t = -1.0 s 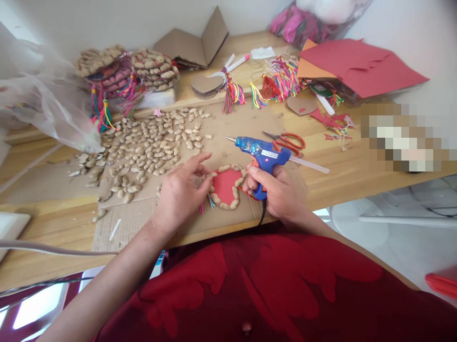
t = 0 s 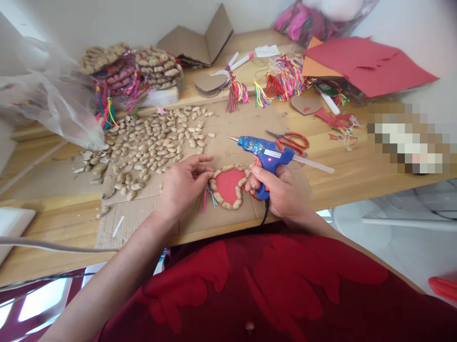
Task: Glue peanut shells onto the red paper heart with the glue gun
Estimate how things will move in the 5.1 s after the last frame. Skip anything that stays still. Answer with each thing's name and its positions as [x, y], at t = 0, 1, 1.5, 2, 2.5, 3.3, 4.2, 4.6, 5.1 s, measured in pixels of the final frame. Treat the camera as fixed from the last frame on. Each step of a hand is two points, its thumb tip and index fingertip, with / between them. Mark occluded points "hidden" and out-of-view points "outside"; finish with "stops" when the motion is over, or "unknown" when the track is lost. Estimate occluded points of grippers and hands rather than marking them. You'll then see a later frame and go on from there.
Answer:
blue hot glue gun: [268, 156] [268, 155] [268, 156] [268, 156] [272, 156] [258, 174] [249, 189] [248, 192] [250, 196]
peanut shell: [216, 174] [217, 172] [217, 173] [218, 172] [205, 168] [176, 178] [188, 183] [190, 185] [191, 188]
left hand: [212, 173]/[213, 159] [213, 172]/[219, 163] [212, 169]/[217, 161] [215, 174]/[220, 163] [209, 168]/[206, 155] [174, 179]/[178, 165] [187, 184]/[188, 171] [190, 188]/[190, 173] [190, 191]/[191, 177]
right hand: [252, 166]/[255, 175] [253, 166]/[257, 178] [252, 166]/[256, 177] [253, 166]/[254, 175] [256, 167]/[256, 175] [244, 184]/[246, 193] [238, 199]/[247, 222] [238, 202]/[246, 222] [239, 208]/[241, 219]

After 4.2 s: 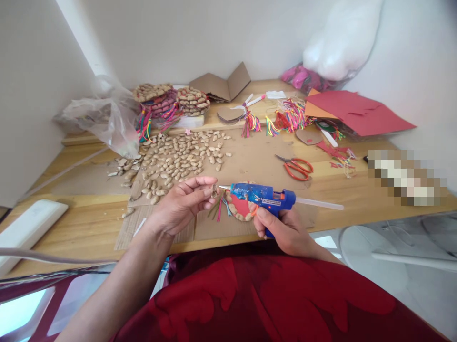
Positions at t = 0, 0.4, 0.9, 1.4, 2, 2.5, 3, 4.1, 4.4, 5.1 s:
blue hot glue gun: [266, 199] [266, 202] [266, 206] [266, 208] [266, 207] [266, 207] [267, 206] [268, 208] [265, 210] [263, 211]
right hand: [258, 206]/[263, 229] [258, 209]/[262, 230] [258, 214]/[258, 227] [257, 216]/[260, 231] [256, 216]/[260, 233] [256, 215]/[259, 232] [258, 215]/[260, 233] [259, 216]/[260, 233] [256, 219]/[260, 240] [253, 222]/[260, 240]

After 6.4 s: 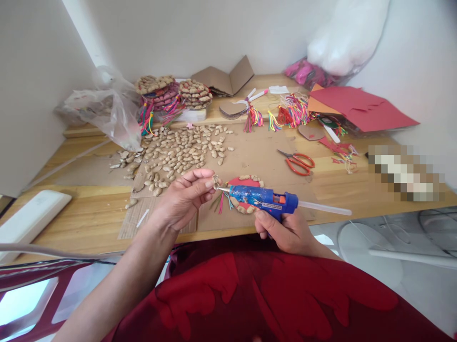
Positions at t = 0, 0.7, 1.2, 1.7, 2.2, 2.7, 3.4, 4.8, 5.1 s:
blue hot glue gun: [266, 201] [267, 200] [269, 199] [293, 169] [275, 167] [274, 168] stops
peanut shell: [216, 181] [216, 181] [216, 182] [226, 181] [236, 180] [236, 179] hidden [235, 180] [235, 180]
left hand: [216, 183]/[210, 175] [216, 183]/[211, 175] [217, 182]/[211, 174] [228, 182]/[223, 170] [236, 180]/[240, 172] [234, 181]/[240, 172] [237, 180]/[240, 175] [230, 176]/[234, 173] [231, 178]/[234, 174]
right hand: [256, 212]/[260, 226] [257, 209]/[262, 227] [258, 207]/[261, 221] [277, 177]/[274, 179] [259, 177]/[262, 174] [259, 179]/[261, 180] [259, 180]/[262, 181] [260, 178]/[260, 179] [259, 180]/[258, 176]

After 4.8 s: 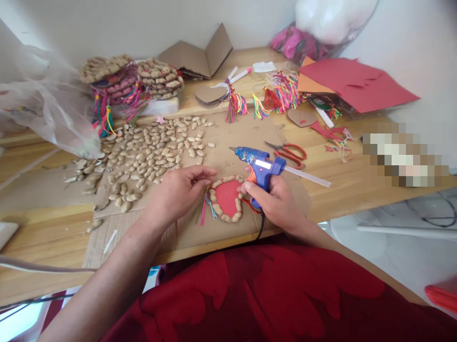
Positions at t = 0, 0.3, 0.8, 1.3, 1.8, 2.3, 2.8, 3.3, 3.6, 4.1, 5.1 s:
left hand: [210, 180]/[215, 174] [211, 182]/[216, 176] [211, 182]/[217, 177] [209, 179]/[218, 173] [214, 181]/[222, 171] [217, 179]/[226, 181] [215, 182]/[226, 183] [215, 184]/[225, 176] stops
right hand: [244, 181]/[244, 180] [243, 183]/[242, 176] [242, 186]/[243, 186] [241, 185]/[243, 189] [241, 185]/[244, 189] [242, 186]/[245, 190] [242, 182]/[245, 188] [242, 181]/[243, 177] [243, 183]/[242, 181] [246, 179]/[246, 173] [248, 178]/[248, 172]

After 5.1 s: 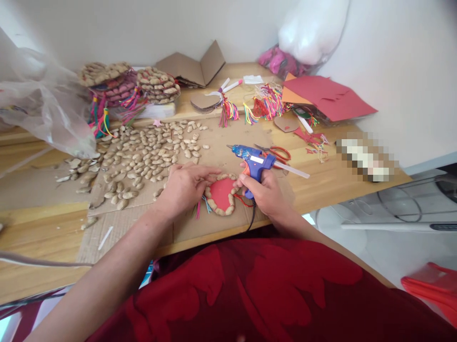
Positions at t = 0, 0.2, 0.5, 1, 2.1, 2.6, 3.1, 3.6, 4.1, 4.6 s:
blue hot glue gun: [255, 162] [255, 163] [265, 164] [259, 188] [273, 167] [283, 168] [102, 205] [19, 214] [23, 195] [28, 198]
red paper heart with peanut shell border and tassel: [221, 193] [221, 193] [221, 193] [223, 193] [217, 174] [220, 170] stops
left hand: [211, 180]/[220, 173] [211, 180]/[220, 172] [204, 177]/[212, 165] [203, 187]/[206, 168] [218, 206]/[226, 196] [241, 252]/[251, 224] [185, 287]/[202, 264] [123, 290]/[137, 276] [102, 298]/[126, 275] [107, 296]/[109, 281]
right hand: [240, 174]/[240, 170] [240, 174]/[239, 173] [248, 175]/[247, 171] [245, 202]/[242, 200] [258, 173]/[257, 173] [268, 192]/[263, 184] [89, 269]/[85, 212] [46, 249]/[40, 211] [46, 213]/[38, 195] outside/[19, 253]

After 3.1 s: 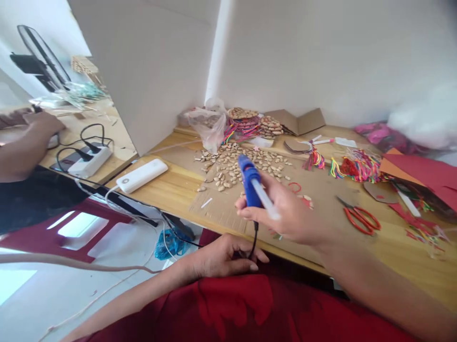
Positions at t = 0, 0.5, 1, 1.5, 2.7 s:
blue hot glue gun: [251, 183] [184, 168] [182, 160] stops
left hand: [261, 268]/[268, 265] [194, 246]/[200, 244] [185, 241]/[193, 238] [187, 242]/[187, 234] [211, 244]/[214, 240]
right hand: [241, 211]/[242, 182] [185, 191]/[191, 171] [186, 173]/[187, 162] [186, 184]/[193, 187] [229, 241]/[225, 239]

